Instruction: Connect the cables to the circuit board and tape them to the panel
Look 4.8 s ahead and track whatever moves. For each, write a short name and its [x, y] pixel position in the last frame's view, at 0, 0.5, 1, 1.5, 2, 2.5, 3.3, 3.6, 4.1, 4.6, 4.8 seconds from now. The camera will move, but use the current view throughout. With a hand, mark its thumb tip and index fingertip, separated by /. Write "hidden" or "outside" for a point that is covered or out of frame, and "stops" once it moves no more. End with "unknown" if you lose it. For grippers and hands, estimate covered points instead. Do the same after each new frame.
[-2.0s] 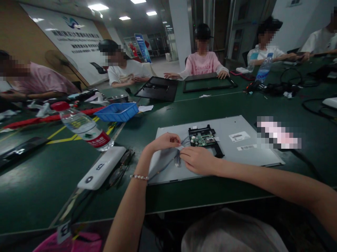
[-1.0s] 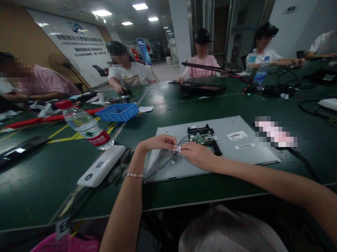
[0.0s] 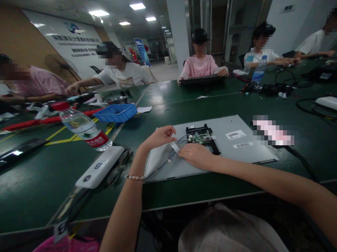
white tape strip: [175, 147] [172, 143] [169, 139] hidden hidden hidden [168, 137] stops
small white tape piece: hidden hidden [213, 136] [212, 135] [214, 133] [221, 130] hidden hidden hidden hidden hidden
left hand: [176, 140]/[175, 136] [170, 137]/[172, 139] [169, 133]/[173, 131] [191, 127]/[190, 124] [195, 127]/[193, 127] [194, 127]/[193, 125] [190, 128]/[191, 124] [190, 127]/[191, 125] [191, 122]/[193, 123] [192, 122]/[191, 122] [186, 125]/[184, 121]
right hand: [183, 157]/[179, 157] [190, 146]/[184, 145] [214, 135]/[212, 133] [214, 138]/[211, 135] [216, 134]/[216, 135] [221, 128]/[219, 125] [216, 133]/[212, 126] unknown

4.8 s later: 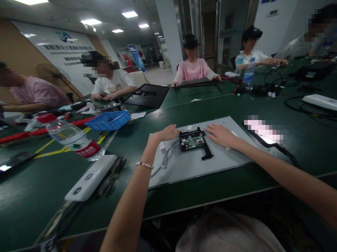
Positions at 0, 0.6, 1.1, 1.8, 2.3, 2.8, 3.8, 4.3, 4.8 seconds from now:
left hand: [179, 130]/[177, 126] [178, 134]/[177, 129] [179, 132]/[176, 122] [184, 138]/[179, 130] unknown

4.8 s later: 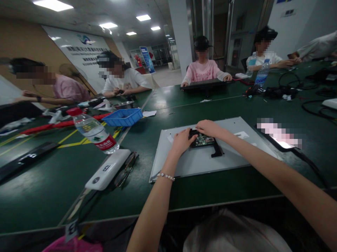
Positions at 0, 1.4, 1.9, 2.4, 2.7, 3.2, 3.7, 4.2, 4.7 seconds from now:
white tape strip: [171, 139] [171, 139] [171, 139] [171, 139] [171, 140] [172, 140] [175, 143] [178, 151] [180, 153]
left hand: [196, 135]/[192, 131] [208, 139]/[212, 135] [214, 144]/[217, 139] [212, 142]/[215, 134] [183, 130]/[184, 126] [170, 140]/[172, 136] [170, 136]/[173, 135] [173, 145]/[174, 140] [179, 157]/[182, 155]
right hand: [198, 129]/[196, 129] [221, 135]/[219, 135] [217, 138]/[216, 138] [219, 135]/[217, 135] [219, 133]/[217, 133] [217, 136]/[214, 136] [216, 133]/[214, 133] [193, 161]/[183, 151] [189, 172]/[183, 161]

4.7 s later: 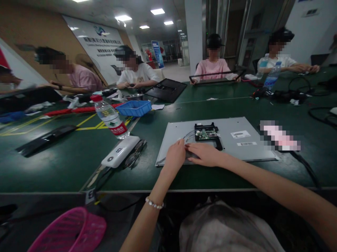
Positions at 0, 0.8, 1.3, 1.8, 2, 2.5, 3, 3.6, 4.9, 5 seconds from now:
white tape strip: [183, 142] [185, 146] [185, 143] [188, 145] [189, 145] [181, 133] hidden hidden [181, 128] [181, 128]
small white tape piece: hidden hidden hidden [219, 133] [218, 134] [224, 129] hidden hidden hidden hidden
left hand: [182, 147]/[185, 146] [188, 147]/[184, 140] [186, 144]/[181, 135] [185, 146]/[187, 140] [184, 145]/[188, 141] [177, 129]/[181, 129] [193, 123]/[195, 120] [196, 128]/[198, 124] [201, 141]/[198, 122] [201, 141]/[198, 122]
right hand: [190, 160]/[186, 150] [192, 164]/[191, 157] [221, 123]/[218, 123] [221, 135]/[219, 134] [220, 135]/[219, 135] [228, 128]/[227, 129] [213, 121]/[209, 120] [202, 121]/[200, 123] [211, 119]/[209, 120] [206, 120]/[204, 121]

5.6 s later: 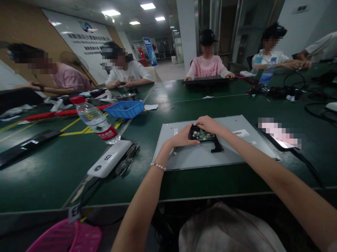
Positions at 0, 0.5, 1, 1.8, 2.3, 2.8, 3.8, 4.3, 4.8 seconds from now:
small white tape piece: hidden hidden [224, 129] [224, 129] [221, 131] [218, 131] [216, 134] [218, 131] [220, 130]
left hand: [199, 143]/[197, 124] [199, 143]/[196, 124] [203, 135]/[203, 120] [211, 142]/[216, 133] [212, 143]/[215, 133] [212, 143]/[215, 132] [215, 141]/[217, 136] [210, 133]/[211, 125] [175, 132]/[174, 125]
right hand: [198, 125]/[196, 126] [198, 124]/[196, 125] [224, 125]/[222, 123] [226, 129]/[223, 125] [225, 131]/[222, 130] [222, 130]/[219, 130] [218, 136]/[216, 136] [220, 128]/[218, 129] [220, 127]/[218, 129]

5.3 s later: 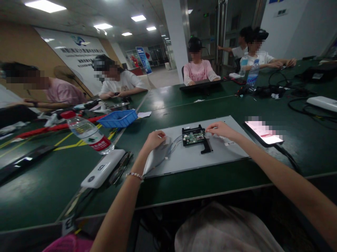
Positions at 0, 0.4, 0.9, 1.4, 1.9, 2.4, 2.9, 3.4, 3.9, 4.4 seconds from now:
white tape strip: [167, 140] [168, 139] [171, 148] [177, 153] [174, 149] stops
left hand: [166, 138]/[165, 137] [166, 137]/[165, 137] [170, 146]/[168, 143] [172, 145]/[167, 143] [168, 144]/[169, 146] [166, 140]/[168, 138] [173, 151]/[175, 150] [174, 150]/[173, 143] [178, 151]/[173, 143] [171, 143]/[166, 136]
right hand: [208, 131]/[207, 133] [207, 132]/[206, 134] [204, 135]/[203, 137] [205, 134]/[202, 136] [188, 157]/[177, 153] [180, 165]/[177, 157] [178, 178]/[175, 157] [179, 189]/[176, 161] [186, 181]/[178, 161] [209, 135]/[206, 132]

